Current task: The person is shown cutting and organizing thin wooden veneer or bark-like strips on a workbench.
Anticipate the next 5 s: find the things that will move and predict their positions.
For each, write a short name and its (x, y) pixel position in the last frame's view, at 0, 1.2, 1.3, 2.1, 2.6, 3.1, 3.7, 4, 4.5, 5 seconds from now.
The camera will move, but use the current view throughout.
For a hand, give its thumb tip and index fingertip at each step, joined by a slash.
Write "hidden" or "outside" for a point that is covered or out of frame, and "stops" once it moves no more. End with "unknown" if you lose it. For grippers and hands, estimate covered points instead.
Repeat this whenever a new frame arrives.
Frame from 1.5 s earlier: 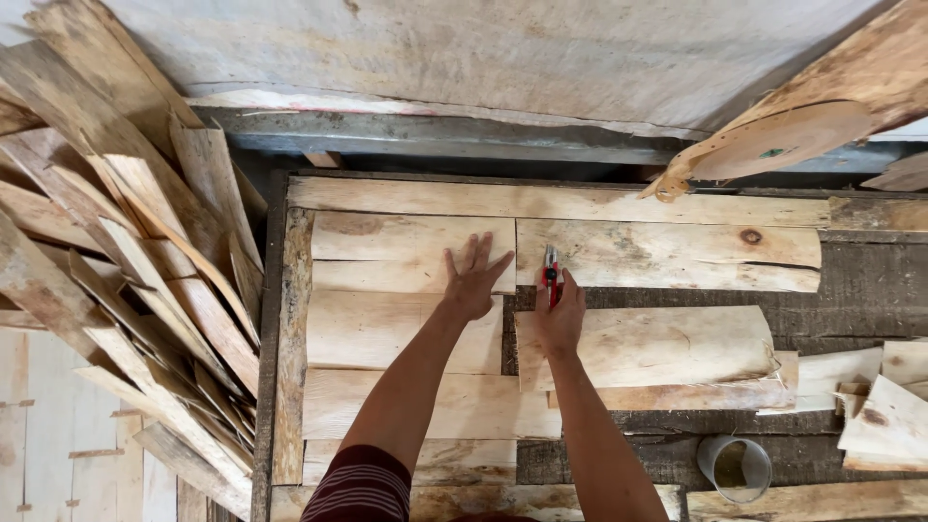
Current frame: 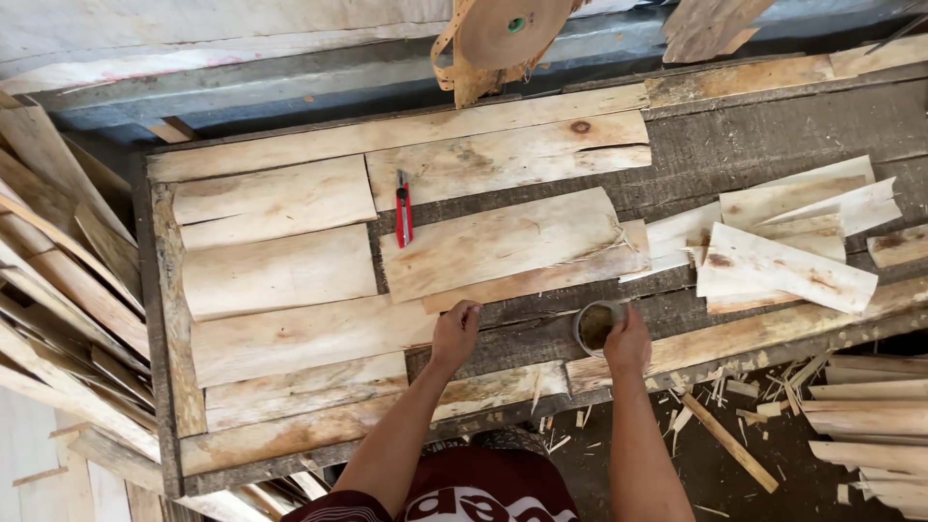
clear plastic cup with a dark sponge: (597, 328) (475, 257) stops
large roll of brown paper tape: (513, 25) (513, 25) (513, 25) (513, 25) (513, 25) (513, 25) (520, 23) (528, 10) stops
crumpled scrap of brown paper tape: hidden hidden hidden (474, 155) (473, 171) (446, 233) stops
long strip of brown paper tape: hidden hidden hidden hidden hidden hidden (526, 126) (520, 131) (543, 137) (531, 131)
left hand: (477, 308)/(479, 306) (429, 223)/(427, 222) (429, 209)/(427, 206) (464, 113)/(464, 106) (459, 151)/(455, 149) (458, 111)/(463, 85) (451, 118)/(445, 106) (450, 111)/(443, 96) (450, 110)/(454, 86) (452, 98)/(451, 93)
right hand: (622, 317)/(632, 301) (497, 206)/(500, 194) (485, 183)/(489, 171) (473, 142)/(474, 141) (495, 167)/(487, 162) (461, 66)/(469, 69) (487, 171)/(508, 169) (506, 123)/(529, 124) (457, 75)/(466, 78) (455, 86)/(455, 92)

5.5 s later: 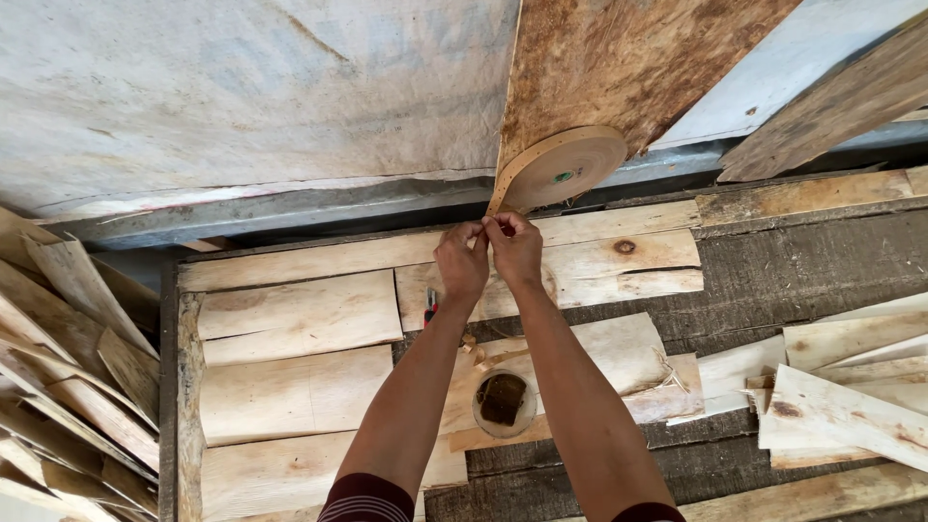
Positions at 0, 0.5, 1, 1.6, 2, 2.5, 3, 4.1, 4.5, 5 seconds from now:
clear plastic cup with a dark sponge: (505, 402) (505, 402) (505, 402) (514, 395) (502, 402) (426, 420) (401, 436) stops
long strip of brown paper tape: (525, 266) (486, 266) (532, 292) (528, 329) (526, 328) (497, 330) (452, 338) (446, 343) (454, 350) (456, 345)
left hand: (485, 229)/(481, 229) (481, 259)/(475, 245) (483, 319)/(479, 302) (458, 377)/(467, 377) (458, 414)/(466, 418) (487, 474)/(490, 472) (468, 488)/(473, 485) (475, 453)/(478, 445) (493, 438)/(495, 432) (504, 435)/(503, 432)
right hand: (485, 218)/(487, 223) (494, 247)/(497, 229) (486, 316)/(478, 312) (538, 373)/(538, 360) (529, 382)/(523, 378) (454, 400)/(457, 393) (432, 421)/(437, 408) (544, 392)/(534, 385) (503, 433)/(498, 414) (513, 434)/(513, 427)

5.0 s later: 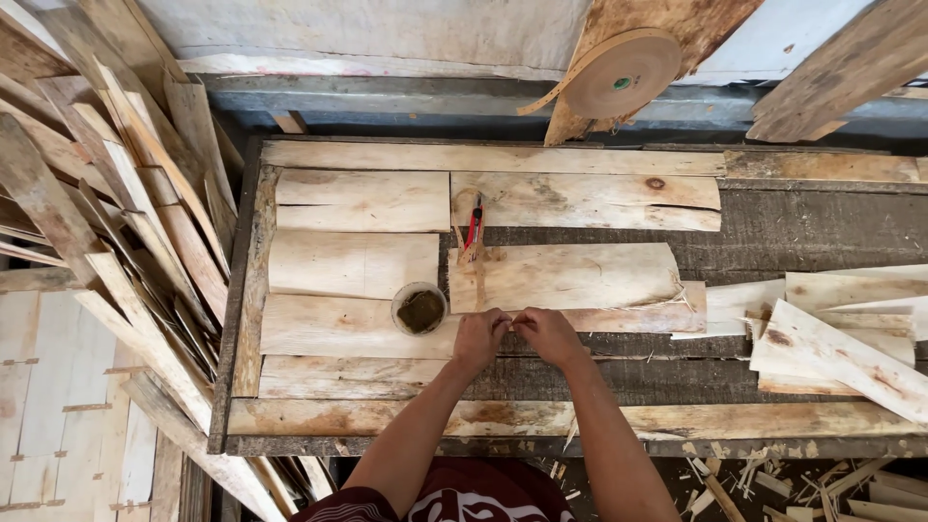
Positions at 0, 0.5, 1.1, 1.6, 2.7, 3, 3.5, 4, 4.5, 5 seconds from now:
long strip of brown paper tape: (473, 255) (472, 257) (475, 256) (477, 262) (492, 272) stops
short strip of brown paper tape: hidden hidden (540, 342) (456, 301) (433, 322) (432, 319) (430, 329) (423, 336) (404, 317) (364, 285)
left hand: (508, 322)/(507, 321) (509, 322)/(515, 315) (521, 314)/(525, 313) (444, 314)/(444, 330) (414, 334)/(403, 343) (419, 332)/(404, 343) (424, 337)/(409, 346) (412, 346)/(395, 353) (380, 333)/(380, 335) (349, 301)/(353, 306)
right hand: (516, 326)/(516, 323) (545, 304)/(542, 306) (528, 297)/(526, 298) (465, 290)/(468, 290) (450, 323)/(461, 306) (421, 327)/(459, 305) (431, 325)/(465, 316) (435, 322)/(467, 317) (444, 312)/(462, 317) (378, 272)/(385, 266)

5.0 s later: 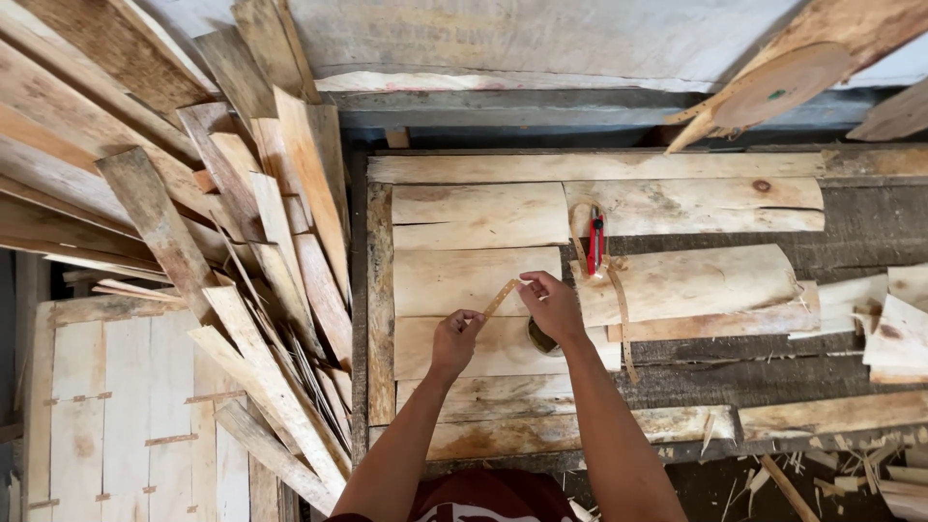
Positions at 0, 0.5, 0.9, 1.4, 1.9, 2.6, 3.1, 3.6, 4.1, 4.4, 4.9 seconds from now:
short strip of brown paper tape: (499, 299) (440, 255) (402, 206) (396, 200) (396, 201) (399, 204) (398, 205) (399, 207) (395, 200) stops
left hand: (482, 316)/(483, 321) (431, 276)/(433, 282) (396, 237)/(400, 241) (388, 221)/(389, 223) (388, 219)/(388, 223) (384, 216)/(377, 222) (382, 215)/(383, 223) (379, 213)/(371, 219) stops
right hand: (521, 286)/(522, 279) (451, 231)/(453, 230) (411, 191)/(411, 190) (405, 176)/(401, 176) (402, 176)/(398, 178) (403, 179)/(404, 177) (400, 180)/(404, 181) (400, 180)/(406, 174) (410, 193)/(396, 173) (407, 198)/(396, 172) (403, 202)/(391, 184)

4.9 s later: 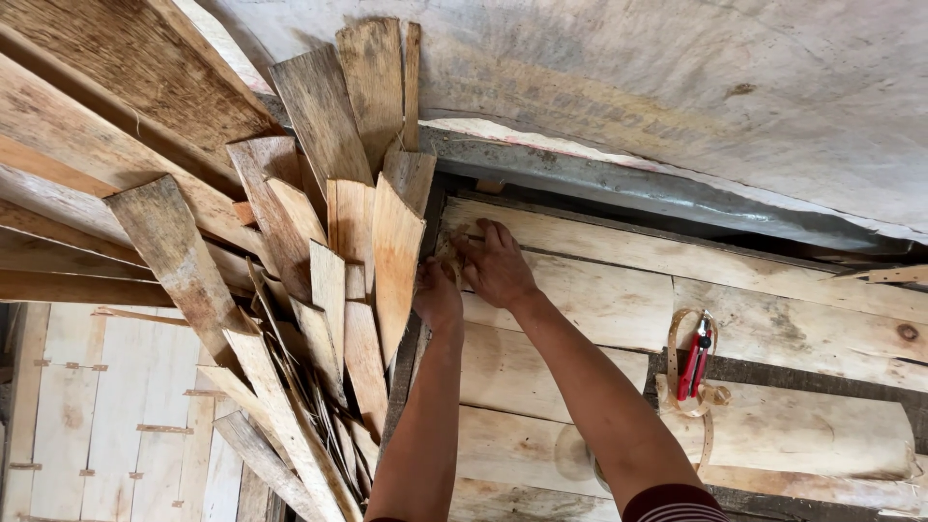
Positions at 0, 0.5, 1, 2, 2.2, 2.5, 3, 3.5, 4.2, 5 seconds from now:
short strip of brown paper tape: (451, 254) (450, 251) (452, 246) (454, 264) (456, 263) (458, 264) (450, 273) (492, 356) (536, 409) (602, 450)
left hand: (431, 260)/(427, 259) (433, 259)/(428, 261) (440, 265)/(437, 267) (435, 295)/(435, 292) (438, 298)/(438, 295) (438, 302)/(438, 296) (444, 319)/(447, 311) (473, 370)/(477, 365) (492, 449)/(478, 408) (582, 455)/(569, 459)
right hand: (468, 266)/(457, 239) (467, 251)/(459, 231) (455, 233)/(473, 211) (452, 239)/(483, 216) (455, 237)/(483, 218) (464, 226)/(473, 224) (476, 241)/(471, 227) (507, 348)/(505, 336) (582, 411)/(584, 407) (620, 452)/(624, 441)

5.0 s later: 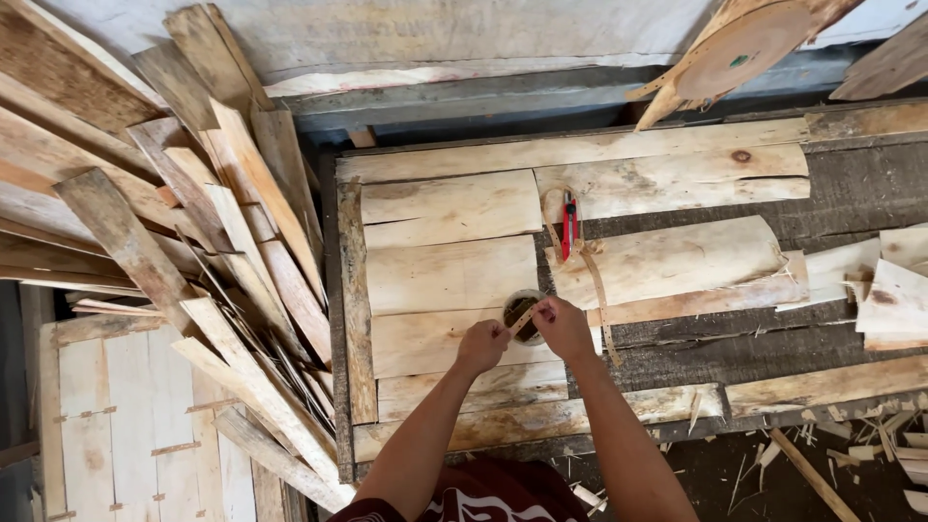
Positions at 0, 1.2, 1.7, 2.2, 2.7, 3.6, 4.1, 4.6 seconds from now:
short strip of brown paper tape: (523, 320) (511, 323) (511, 324) (478, 288) (421, 254) (376, 197) stops
left hand: (510, 332)/(504, 341) (507, 327)/(496, 337) (508, 327)/(497, 336) (473, 303)/(470, 313) (420, 270)/(428, 280) (389, 211)/(396, 212) (382, 208)/(392, 210) (380, 208)/(390, 212)
right hand: (532, 313)/(538, 307) (520, 314)/(545, 292) (515, 313)/(548, 295) (535, 294)/(551, 288) (423, 237)/(425, 230) (360, 168)/(357, 167) stops

